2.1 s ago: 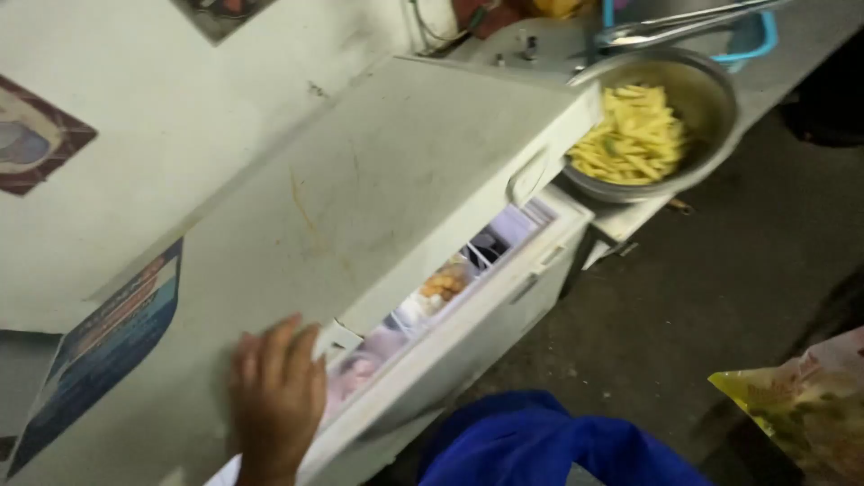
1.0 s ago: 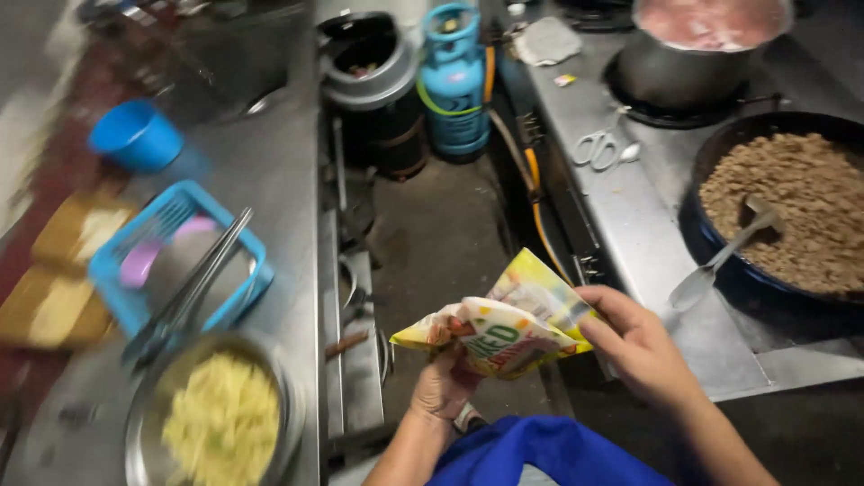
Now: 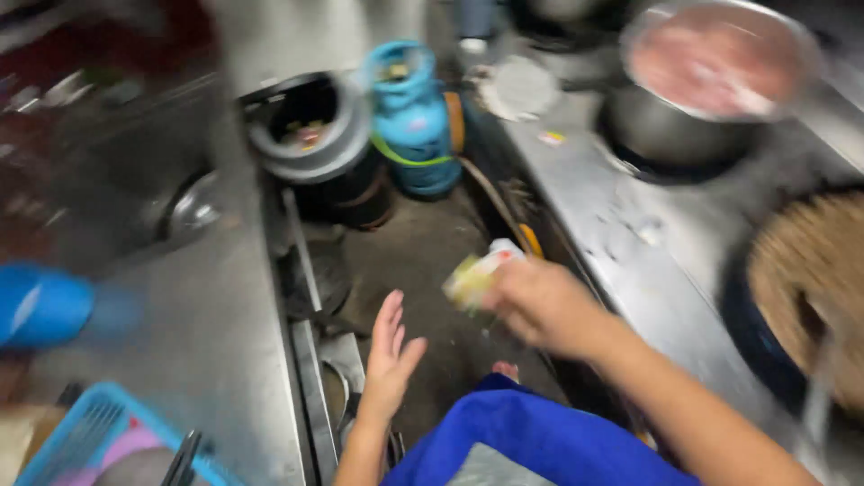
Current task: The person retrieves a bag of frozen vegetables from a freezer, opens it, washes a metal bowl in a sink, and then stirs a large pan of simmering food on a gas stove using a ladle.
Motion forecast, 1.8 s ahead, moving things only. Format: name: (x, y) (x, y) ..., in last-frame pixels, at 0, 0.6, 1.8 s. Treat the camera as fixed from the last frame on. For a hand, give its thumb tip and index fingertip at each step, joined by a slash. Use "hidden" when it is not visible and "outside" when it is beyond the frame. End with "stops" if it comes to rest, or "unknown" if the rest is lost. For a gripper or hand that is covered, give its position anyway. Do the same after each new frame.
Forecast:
bag of frozen mixed vegetables: (483, 277) (369, 258) (126, 294)
empty steel bowl: (193, 205) (193, 205) (239, 228)
left hand: (421, 348)/(397, 302) (355, 218)/(359, 218) (123, 320)/(128, 318)
right hand: (489, 311)/(491, 308) (396, 244)/(386, 229) (284, 222)/(284, 218)

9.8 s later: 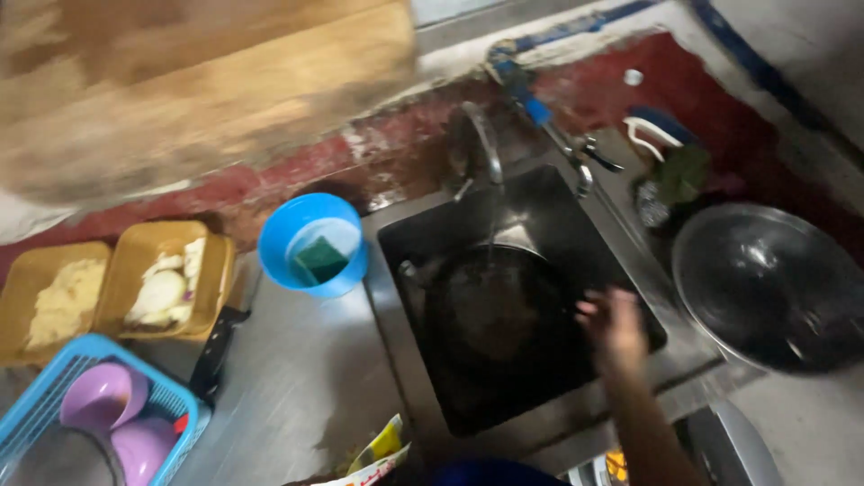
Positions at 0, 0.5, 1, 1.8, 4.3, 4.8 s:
bag of frozen mixed vegetables: hidden (368, 459) (335, 452) (382, 376) outside hidden
right hand: (626, 297)/(599, 294) (444, 203)/(448, 190) (480, 300)/(477, 296) (390, 414)/(361, 377) unknown

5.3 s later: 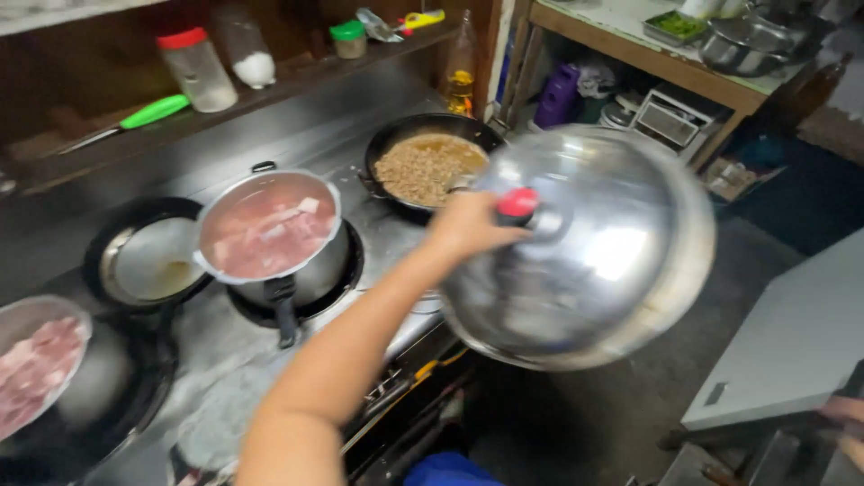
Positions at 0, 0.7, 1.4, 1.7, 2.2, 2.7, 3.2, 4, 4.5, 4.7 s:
large steel lid with red knob: (574, 246) (373, 136) (388, 170) (410, 185) (425, 209) (440, 219) (438, 209) (421, 208) (425, 217) (427, 218)
long metal ladle: (466, 182) (466, 182) (468, 71) (483, 90) (485, 81) (506, 52) (535, 92) (513, 109) (536, 89) (510, 118)
left hand: (525, 236)/(506, 212) (337, 156)/(329, 167) (378, 194)/(372, 199) (407, 211)/(402, 217) (423, 238)/(414, 244) (438, 251)/(431, 255) (432, 241)/(423, 245) (421, 233)/(417, 244) (426, 241)/(423, 253) (430, 241)/(423, 254)
right hand: (797, 426)/(788, 390) (565, 201)/(556, 187) (482, 142)/(464, 140) (506, 142)/(476, 149) (495, 136)/(470, 140) (509, 118)/(472, 127) (560, 155)/(530, 154) (544, 163)/(515, 162) (565, 128)/(538, 136) (544, 155)/(517, 158)

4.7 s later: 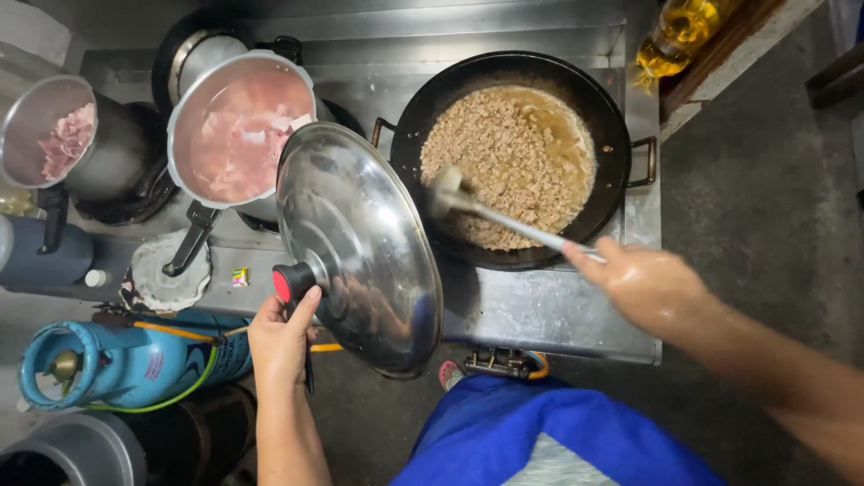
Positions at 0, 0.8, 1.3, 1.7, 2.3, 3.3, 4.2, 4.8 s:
large steel lid with red knob: (359, 250) (357, 260) (362, 267) (363, 269) (380, 274) (360, 280) (338, 306) (339, 311)
long metal ladle: (524, 229) (582, 247) (597, 207) (605, 219) (643, 194) (679, 264) (516, 143) (577, 150)
left hand: (315, 291)/(308, 292) (314, 302)/(309, 307) (319, 309)/(313, 312) (320, 312)/(314, 317) (333, 310)/(326, 319) (316, 326)/(310, 325) (295, 357)/(289, 355) (296, 360)/(290, 359)
right hand: (623, 274)/(575, 248) (664, 315)/(650, 293) (648, 262)/(648, 255) (672, 289)/(656, 256) (706, 257)/(694, 232) (792, 326)/(751, 286) (564, 195)/(554, 174) (626, 195)/(610, 168)

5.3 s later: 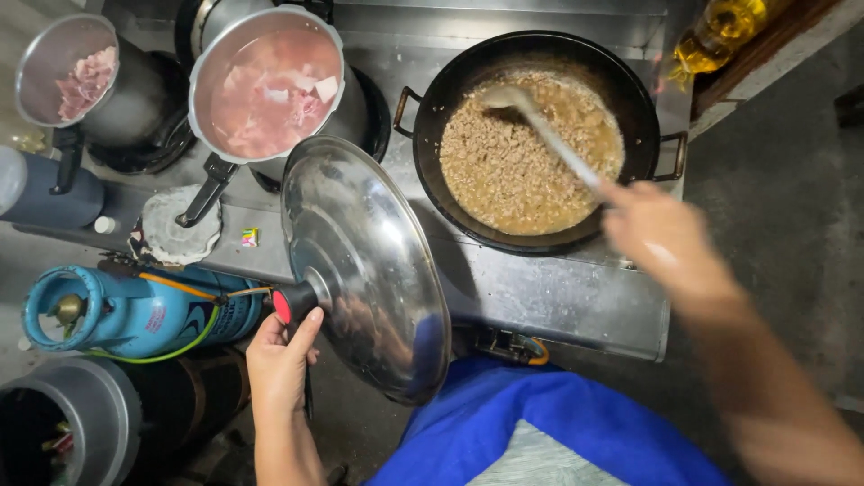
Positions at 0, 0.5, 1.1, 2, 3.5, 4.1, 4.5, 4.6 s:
large steel lid with red knob: (366, 270) (361, 271) (362, 269) (354, 284) (357, 273) (359, 274) (354, 282) (353, 285)
long metal ladle: (560, 149) (603, 207) (653, 173) (556, 189) (644, 178) (710, 223) (657, 179) (639, 166)
left hand: (318, 310)/(312, 309) (315, 315)/(307, 311) (317, 315)/(310, 314) (308, 332)/(301, 329) (311, 320)/(305, 319) (313, 321)/(305, 317) (308, 331)/(301, 325) (307, 334)/(299, 327)
right hand: (618, 211)/(600, 183) (664, 259)/(650, 229) (698, 258)/(694, 224) (583, 234)/(577, 212) (673, 239)/(665, 206) (742, 252)/(743, 248) (704, 182)/(697, 179) (683, 169)/(677, 167)

